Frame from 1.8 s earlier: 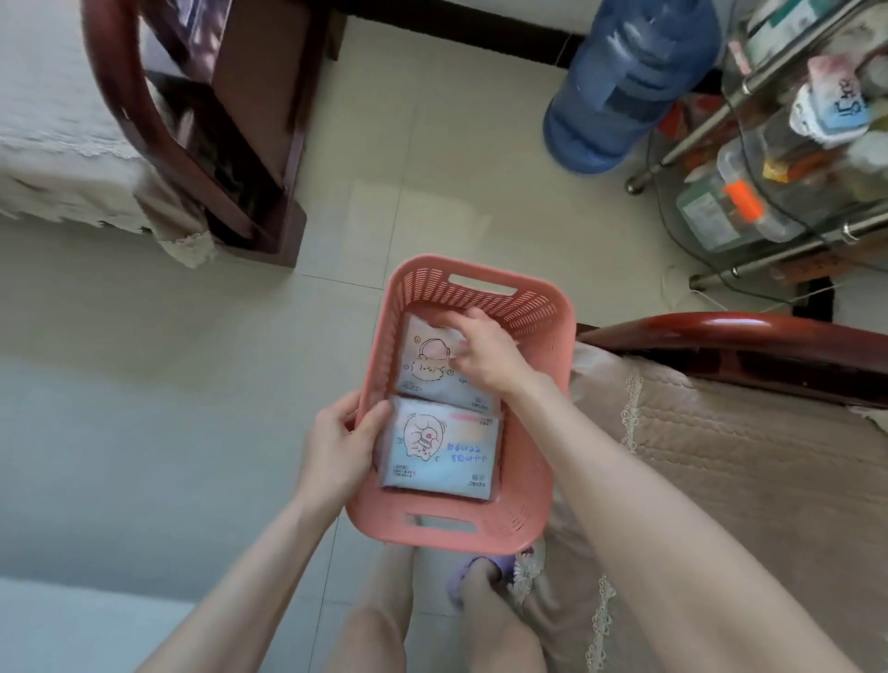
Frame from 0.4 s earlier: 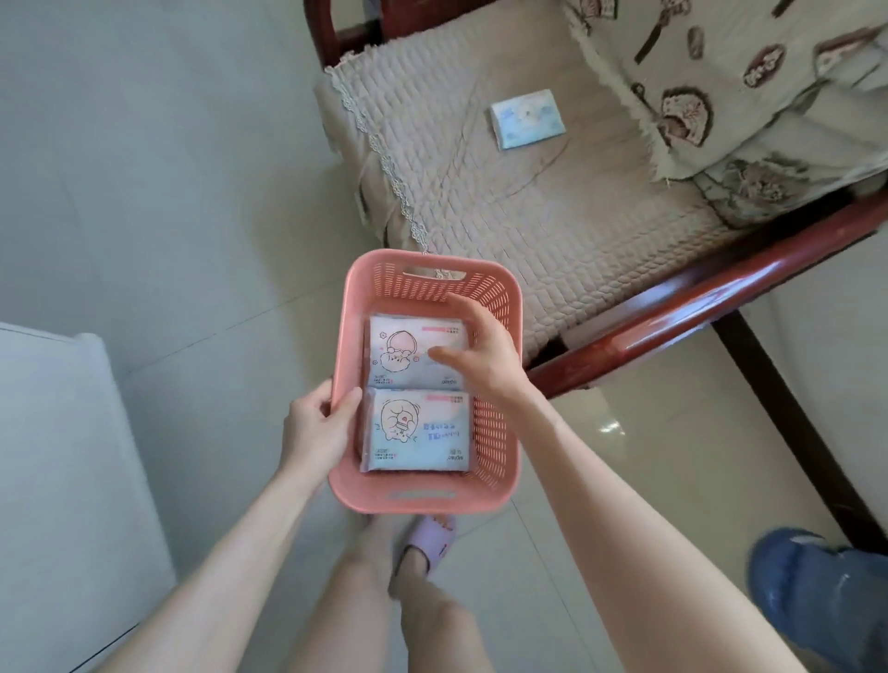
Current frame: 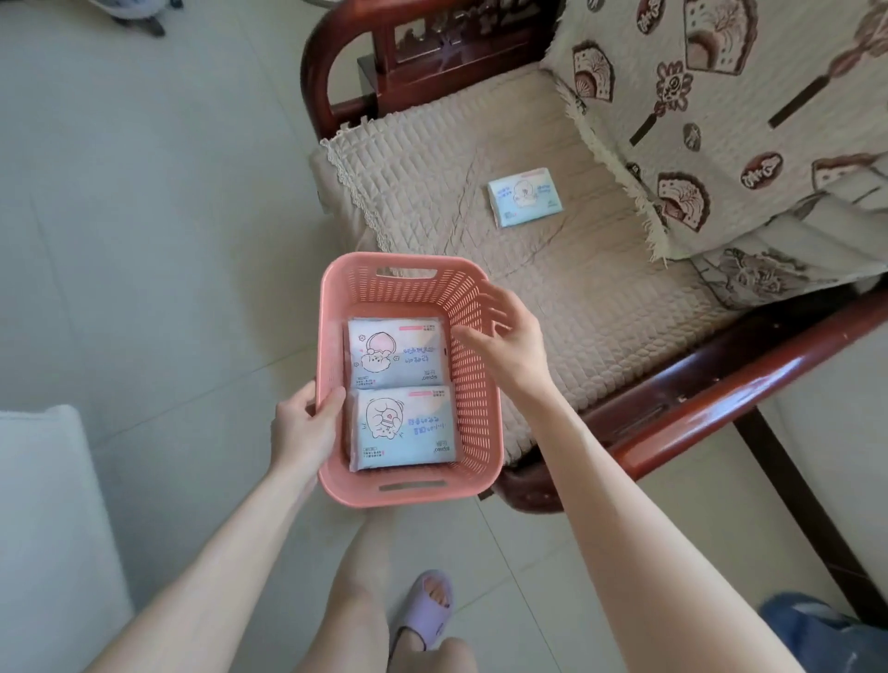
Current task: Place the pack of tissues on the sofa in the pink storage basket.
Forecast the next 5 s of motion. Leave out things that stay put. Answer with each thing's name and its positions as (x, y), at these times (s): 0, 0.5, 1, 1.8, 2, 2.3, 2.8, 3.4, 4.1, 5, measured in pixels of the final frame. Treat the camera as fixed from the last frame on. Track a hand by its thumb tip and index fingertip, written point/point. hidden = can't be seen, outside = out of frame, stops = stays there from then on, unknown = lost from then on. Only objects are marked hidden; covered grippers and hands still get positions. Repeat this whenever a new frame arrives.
pink plastic storage basket: (409, 379) (402, 249) (408, 202) (415, 190) (408, 192) (391, 198) (390, 202) (383, 194) (375, 201) (360, 224)
light blue tissue pack with cartoon print: (524, 197) (524, 197) (524, 197) (529, 171) (524, 134) (520, 117) (385, 185) (377, 202) (366, 192) (383, 215)
left hand: (343, 385)/(344, 392) (345, 249)/(347, 257) (358, 205)/(365, 200) (366, 195)/(373, 185) (356, 199)/(366, 189) (343, 199)/(345, 209) (336, 208)/(337, 228) (329, 213)/(332, 208) (321, 217)/(325, 210) (286, 204)/(237, 176)
right hand: (454, 326)/(478, 280) (493, 200)/(520, 193) (503, 193)/(525, 206) (523, 178)/(543, 175) (518, 144)/(541, 138) (506, 125)/(534, 121) (384, 188)/(403, 180) (384, 210)/(387, 220) (377, 186)/(384, 192) (437, 169)/(437, 181)

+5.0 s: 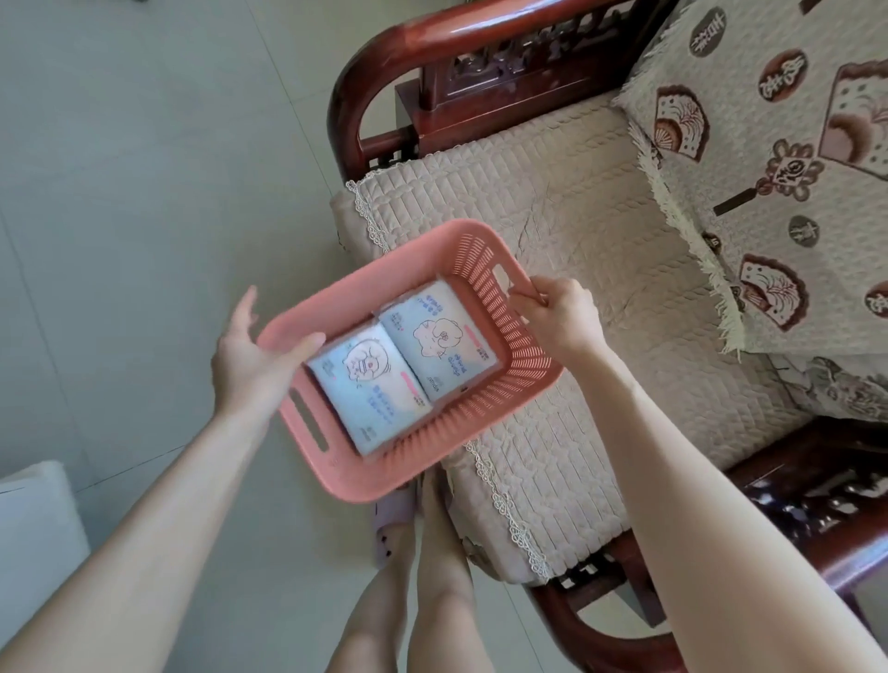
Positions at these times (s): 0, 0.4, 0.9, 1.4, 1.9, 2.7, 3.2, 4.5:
pink plastic storage basket: (413, 358) (469, 315) (721, 359) outside outside outside (812, 535) (762, 489)
light blue tissue pack with cartoon print: (438, 337) (500, 334) (757, 416) outside outside outside (815, 554) (764, 502)
left hand: (323, 335)/(259, 288) (351, 352)/(364, 322) (564, 349)/(584, 249) outside outside (881, 552)/outside (769, 492)/(770, 467) (722, 476)/(716, 466)
right hand: (513, 292)/(510, 301) (585, 332)/(577, 342) (866, 451)/(839, 448) outside outside outside (838, 588)/(843, 589) (781, 533)/(789, 534)

